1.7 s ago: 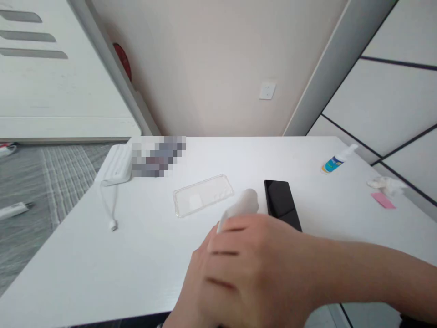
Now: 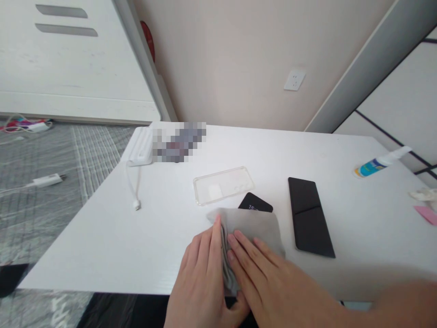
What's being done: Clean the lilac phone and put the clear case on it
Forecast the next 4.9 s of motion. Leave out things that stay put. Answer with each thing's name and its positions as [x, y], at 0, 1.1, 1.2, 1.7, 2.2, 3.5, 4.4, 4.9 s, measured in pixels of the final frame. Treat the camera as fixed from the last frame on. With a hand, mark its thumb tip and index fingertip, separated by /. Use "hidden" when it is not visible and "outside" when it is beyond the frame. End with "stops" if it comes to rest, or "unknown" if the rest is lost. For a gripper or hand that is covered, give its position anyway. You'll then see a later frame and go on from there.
lilac smartphone: [247, 217] [251, 217] [252, 216] [246, 237] [254, 221] [248, 244] [244, 237] [237, 241]
grey cleaning cloth: [246, 239] [245, 235] [241, 230] [254, 204] [248, 243] [255, 215] [265, 216] [255, 206]
left hand: [229, 276]/[223, 221] [225, 274]/[224, 222] [229, 273]/[224, 222] [229, 269]/[223, 223] [228, 267]/[223, 222] [231, 265]/[222, 222] [231, 262]/[220, 220] [222, 252]/[209, 227]
right hand: [235, 303]/[231, 242] [231, 306]/[225, 249] [227, 313]/[228, 240] [229, 297]/[247, 225] [233, 295]/[235, 247] [233, 294]/[247, 227] [267, 245]/[261, 233] [288, 204]/[270, 209]

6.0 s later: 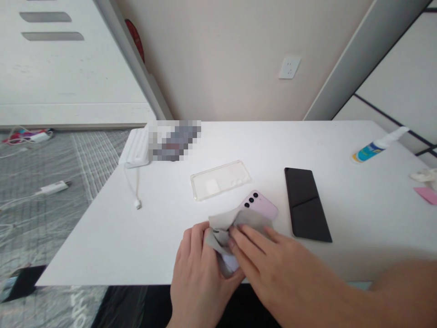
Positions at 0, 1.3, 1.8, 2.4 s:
lilac smartphone: [247, 228] [242, 236] stops
grey cleaning cloth: [236, 231] [238, 215] [259, 172] [234, 214]
clear phone case: [221, 180] [220, 181] [223, 213] [239, 221]
left hand: [235, 254]/[223, 233] [210, 200]/[196, 171] [223, 230]/[206, 203] [234, 242]/[220, 222]
right hand: [251, 258]/[236, 236] [257, 223]/[243, 222] [268, 169]/[262, 171] [230, 283]/[233, 210]

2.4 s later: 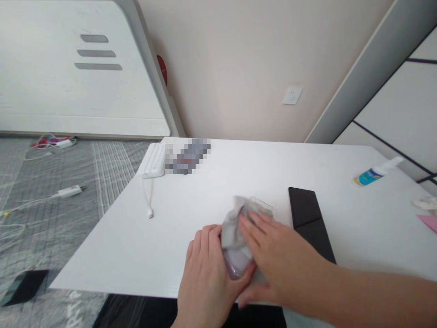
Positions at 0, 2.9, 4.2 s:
grey cleaning cloth: [240, 228] [254, 229] hidden
right hand: [235, 299]/[239, 224] [241, 295]/[254, 248] unknown

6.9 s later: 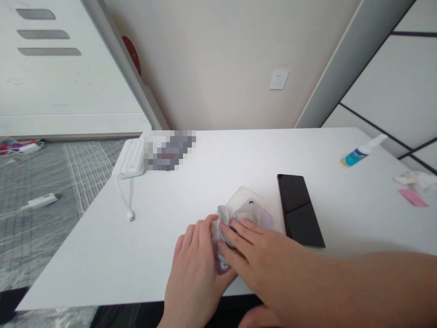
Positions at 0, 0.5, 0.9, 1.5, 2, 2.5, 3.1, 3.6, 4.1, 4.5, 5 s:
grey cleaning cloth: [235, 224] [234, 223] [243, 209] [221, 227] [223, 228] [228, 209] [220, 231] [222, 229] [233, 231] [237, 190] [219, 221]
clear phone case: [238, 222] [236, 223] [234, 222] [232, 218] [232, 217] [232, 223] [233, 218] [233, 218] [234, 218] [232, 220] [231, 215]
right hand: [232, 314]/[223, 232] [239, 315]/[230, 241] [240, 266]/[232, 229] [236, 262]/[219, 232] [225, 263]/[217, 227] [223, 253]/[218, 221] [224, 267]/[214, 228] [221, 274]/[216, 231] [252, 236]/[243, 234] [226, 238]/[233, 191] outside/[210, 235]

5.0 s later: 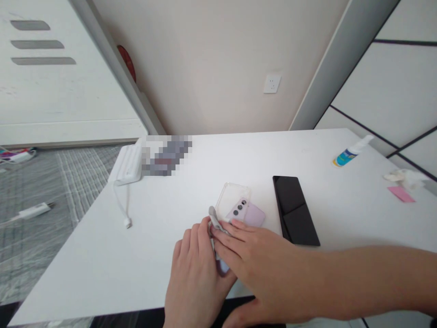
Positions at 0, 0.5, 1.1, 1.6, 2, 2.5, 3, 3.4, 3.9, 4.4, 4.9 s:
grey cleaning cloth: [216, 225] [224, 217] [224, 206] [222, 209] [219, 231] [219, 218] [230, 195] [222, 218] [230, 194] [228, 200] [219, 243]
clear phone case: [229, 219] [232, 222] [231, 224] [232, 224] [232, 224] [231, 227] [232, 227] [231, 226] [233, 225] [233, 227] [231, 222]
left hand: [223, 253]/[212, 224] [230, 249]/[217, 222] [230, 249]/[216, 222] [233, 246]/[214, 222] [231, 249]/[213, 223] [228, 249]/[211, 223] [229, 249]/[212, 222] [230, 250]/[211, 223] stops
right hand: outside/[208, 239] [228, 227]/[229, 230] [227, 210]/[230, 211] [232, 206]/[234, 211] [224, 229]/[225, 231] [225, 219]/[226, 221] [232, 203]/[228, 207] [230, 219]/[229, 223] [234, 205]/[229, 208] [230, 216]/[229, 216] [226, 231]/[228, 231]

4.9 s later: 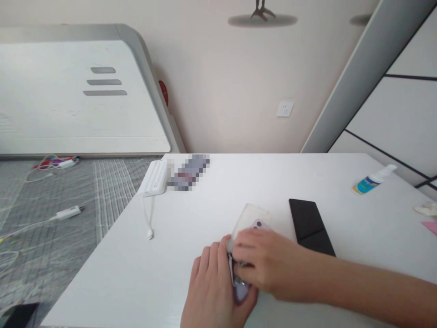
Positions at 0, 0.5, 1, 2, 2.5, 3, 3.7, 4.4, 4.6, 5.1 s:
grey cleaning cloth: [236, 264] [239, 262] [244, 255] [244, 255] [244, 255] [244, 255] [246, 215] [260, 222] [251, 252] [266, 211]
left hand: [247, 276]/[231, 241] [247, 274]/[232, 241] [302, 317]/[293, 268] [259, 164]/[248, 161] [238, 164]/[230, 158] unknown
right hand: [244, 252]/[245, 252] [246, 272]/[242, 274] [244, 170]/[237, 175] [224, 149]/[229, 142] outside [208, 191]/[211, 197] [242, 230]/[243, 236] [256, 239]/[261, 241] [256, 244]/[263, 246] [254, 230]/[260, 234]

